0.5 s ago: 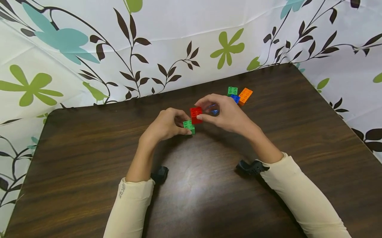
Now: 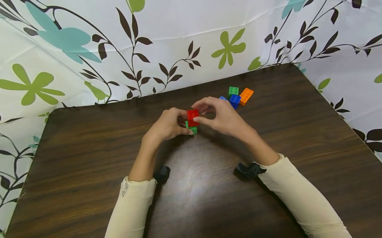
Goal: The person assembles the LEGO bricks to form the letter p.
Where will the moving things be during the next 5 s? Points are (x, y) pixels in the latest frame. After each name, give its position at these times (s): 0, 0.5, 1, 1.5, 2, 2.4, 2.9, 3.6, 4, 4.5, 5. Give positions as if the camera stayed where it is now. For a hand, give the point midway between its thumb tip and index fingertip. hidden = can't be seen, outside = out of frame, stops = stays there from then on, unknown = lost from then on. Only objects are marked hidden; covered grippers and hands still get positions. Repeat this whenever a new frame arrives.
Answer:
light blue long LEGO brick: (222, 100) (222, 100) (222, 100) (222, 100) (222, 100) (222, 100) (222, 100) (214, 109) (212, 112) (210, 112) (211, 109)
right hand: (193, 115) (191, 117) (189, 117) (190, 118) (190, 119) (191, 117) (209, 107) (214, 107) (214, 111) (214, 112) (215, 109)

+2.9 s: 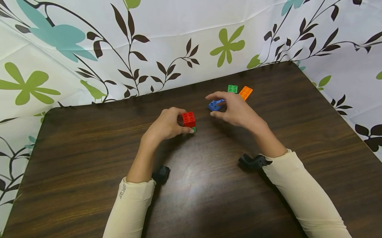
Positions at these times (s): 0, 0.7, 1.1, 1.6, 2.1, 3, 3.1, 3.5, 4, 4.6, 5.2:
light blue long LEGO brick: (217, 104) (212, 109) (211, 111) (208, 112) (210, 108) (208, 105) (207, 105) (202, 107) (197, 112) stops
right hand: (208, 106) (213, 106) (213, 109) (213, 111) (214, 108) (211, 105) (210, 105) (205, 107) (198, 111) (196, 114) (195, 116)

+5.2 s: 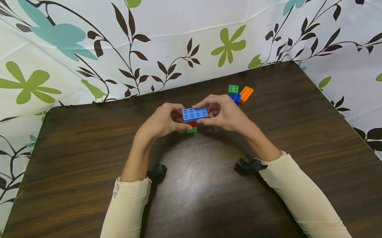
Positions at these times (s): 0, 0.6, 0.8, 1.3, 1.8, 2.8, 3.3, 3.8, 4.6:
left hand: (188, 125) (188, 125) (187, 125) (188, 125) (188, 125) (189, 116) stops
right hand: (195, 115) (195, 116) (195, 117) (195, 116) (205, 112) (230, 98) (235, 97) (236, 97) (234, 93)

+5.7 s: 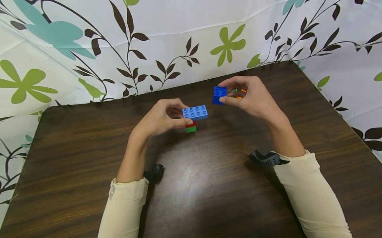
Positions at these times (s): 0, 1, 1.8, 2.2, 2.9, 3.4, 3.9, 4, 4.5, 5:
dark blue square LEGO brick: (220, 95) (202, 100) (190, 107) stops
right hand: (220, 92) (203, 96) (189, 103) (188, 106) (187, 107) (188, 105) (215, 85) (220, 84) (232, 84) (233, 87)

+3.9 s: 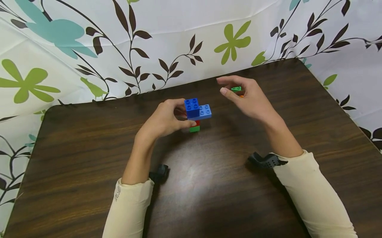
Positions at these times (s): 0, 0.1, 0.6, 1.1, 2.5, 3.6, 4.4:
green square LEGO brick: (236, 89) (236, 89) (236, 89) (236, 89) (235, 92) (234, 88) (226, 93)
left hand: (192, 118) (192, 119) (192, 119) (196, 111) (194, 114) stops
right hand: (219, 84) (224, 83) (236, 83) (237, 85) (239, 87) (238, 83) (230, 88)

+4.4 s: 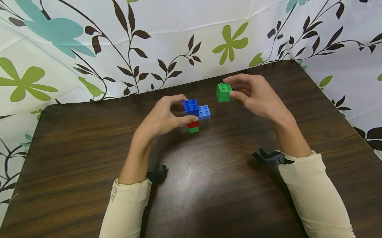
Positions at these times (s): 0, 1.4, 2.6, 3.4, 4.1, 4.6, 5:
green square LEGO brick: (224, 93) (211, 104) stops
orange long LEGO brick: (245, 94) (245, 94) (245, 94) (245, 94) (243, 101) stops
right hand: (227, 88) (213, 100) (214, 102) (239, 90) (249, 90) (248, 100) (248, 99)

